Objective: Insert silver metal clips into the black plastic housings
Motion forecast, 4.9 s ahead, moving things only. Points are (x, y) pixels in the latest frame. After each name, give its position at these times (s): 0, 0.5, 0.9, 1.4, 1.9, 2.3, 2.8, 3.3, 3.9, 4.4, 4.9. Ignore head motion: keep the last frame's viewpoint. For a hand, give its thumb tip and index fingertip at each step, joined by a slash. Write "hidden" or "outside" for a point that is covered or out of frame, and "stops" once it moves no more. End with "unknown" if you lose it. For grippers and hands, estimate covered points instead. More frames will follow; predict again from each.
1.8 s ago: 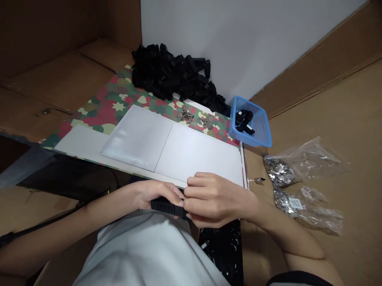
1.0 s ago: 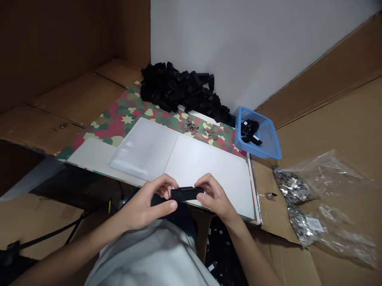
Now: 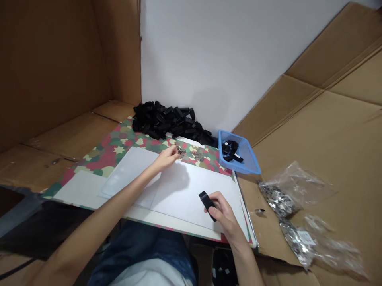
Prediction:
black plastic housing: (208, 205) (192, 206) (186, 214) (184, 219) (181, 224) (178, 226) (175, 227) (177, 228) (183, 226) (183, 220) (177, 227)
left hand: (182, 154)/(182, 155) (170, 194)/(170, 200) (160, 202)/(170, 209) (158, 218)/(169, 232) (151, 227)/(169, 233) (146, 227)/(159, 237) (148, 230)/(151, 243) (153, 232)/(154, 240) (148, 247)/(166, 231) (165, 245)/(167, 205) (166, 234)/(176, 222)
right hand: (208, 206)/(206, 202) (191, 210)/(188, 202) (183, 218)/(180, 207) (181, 222)/(177, 211) (181, 227)/(176, 216) (180, 227)/(174, 216) (176, 229)/(172, 215) (174, 230)/(172, 216) (181, 227)/(177, 215) (181, 228)/(181, 216) (169, 233)/(171, 228)

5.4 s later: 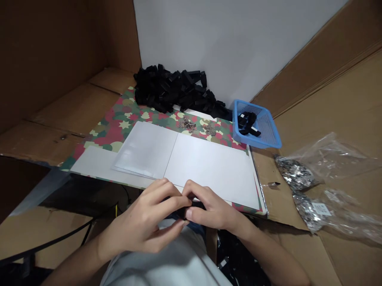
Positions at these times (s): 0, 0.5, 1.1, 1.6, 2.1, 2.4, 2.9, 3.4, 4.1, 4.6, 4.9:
black plastic housing: (190, 208) (191, 212) (190, 210) (190, 206) (192, 200) (193, 210) (192, 211) (205, 169) (201, 163) stops
left hand: (180, 212)/(190, 210) (182, 218)/(190, 214) (179, 215)/(186, 199) (180, 206)/(173, 207) (178, 202)/(177, 198) (177, 212)/(188, 199) (178, 219)/(184, 201) (174, 123)/(175, 121) (180, 132)/(178, 126) (181, 126)/(179, 122) (179, 123)/(178, 119)
right hand: (184, 214)/(187, 205) (186, 218)/(189, 209) (182, 225)/(183, 202) (184, 209)/(184, 200) (186, 205)/(184, 200) (190, 205)/(181, 215) (190, 207)/(181, 213) (201, 157)/(196, 168) (198, 155)/(198, 159) stops

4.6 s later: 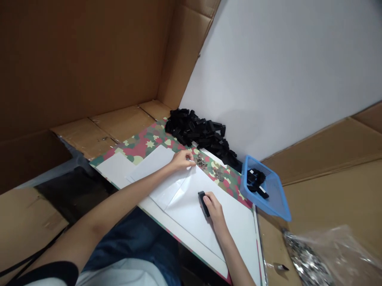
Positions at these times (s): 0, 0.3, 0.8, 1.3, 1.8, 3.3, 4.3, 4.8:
black plastic housing: (204, 204) (204, 205) (206, 203) (200, 203) (197, 211) (202, 221) (192, 233) (193, 231)
left hand: (195, 161)/(194, 157) (195, 158)/(195, 154) (193, 146)/(193, 147) (198, 196)/(188, 195) (194, 202)/(188, 205) (192, 218)/(198, 201) (186, 231)/(191, 214) (190, 234)/(193, 214)
right hand: (204, 195)/(201, 199) (204, 195)/(201, 199) (208, 193)/(205, 199) (206, 192)/(199, 197) (201, 203)/(196, 200) (208, 209)/(196, 211) (205, 220)/(193, 231) (204, 217)/(192, 229)

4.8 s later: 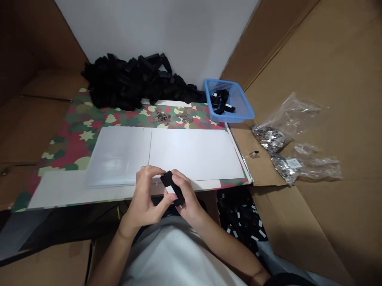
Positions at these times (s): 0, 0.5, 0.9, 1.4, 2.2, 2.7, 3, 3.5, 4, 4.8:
black plastic housing: (172, 188) (172, 191) (173, 192) (227, 113) hidden hidden hidden hidden hidden hidden
left hand: (173, 190)/(166, 175) (164, 179)/(163, 177) (160, 177)/(163, 176) (144, 173)/(147, 169) (133, 191)/(136, 185) (136, 190)/(142, 189) stops
right hand: (174, 172)/(172, 187) (171, 175)/(167, 188) (173, 173)/(165, 186) (230, 103)/(228, 110) (169, 122)/(171, 118) (169, 121)/(170, 118) (171, 116)/(172, 113) (168, 117)/(168, 115) (177, 93)/(178, 89) (181, 117)/(182, 112)

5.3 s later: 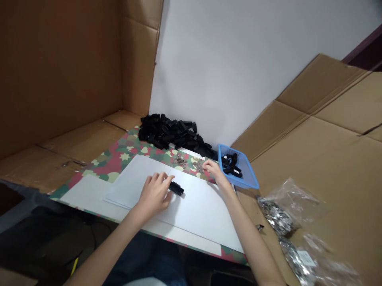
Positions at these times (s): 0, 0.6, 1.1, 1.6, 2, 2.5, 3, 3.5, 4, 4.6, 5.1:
black plastic housing: (175, 188) (170, 182) (171, 197) (173, 203) (172, 203) (176, 206) (170, 211) (170, 213) (169, 212) (169, 214) (173, 215)
small silver metal clip: hidden (204, 181) (200, 188) (186, 195) hidden hidden hidden hidden hidden hidden hidden
left hand: (168, 192)/(175, 183) (167, 178)/(175, 194) (170, 201)/(168, 197) (171, 206)/(168, 203) (171, 207)/(168, 203) (174, 212)/(171, 206) (180, 211)/(177, 217) (181, 213)/(175, 220) (180, 211)/(173, 216) (178, 213)/(169, 218) (174, 223)/(174, 213)
right hand: (200, 165)/(200, 166) (206, 179)/(208, 182) (202, 187)/(204, 193) (189, 193)/(191, 202) (192, 194)/(191, 199) (188, 210)/(185, 200) (180, 215)/(179, 212) (179, 217)/(179, 214) (183, 215)/(181, 215) (181, 215)/(184, 216) (186, 209)/(187, 213)

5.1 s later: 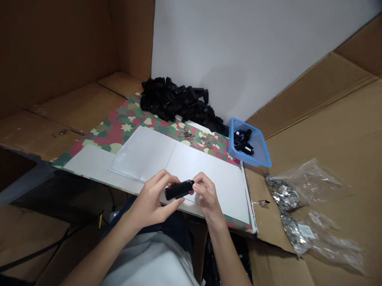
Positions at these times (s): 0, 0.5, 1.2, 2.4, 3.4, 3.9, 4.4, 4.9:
black plastic housing: (180, 190) (171, 184) (229, 178) (217, 194) (211, 193) (202, 202) (200, 207) (202, 208)
left hand: (180, 196)/(180, 188) (170, 179)/(172, 187) (192, 140)/(190, 140) (198, 182)/(199, 185) (199, 194)/(198, 183) (192, 202)/(200, 196) (192, 209)/(199, 202) (193, 214)/(201, 209)
right hand: (193, 184)/(193, 188) (195, 189)/(194, 190) (232, 181)/(230, 177) (218, 197)/(218, 188) (209, 202)/(213, 187) (195, 202)/(196, 196) (194, 206)/(197, 199) (194, 211)/(198, 205)

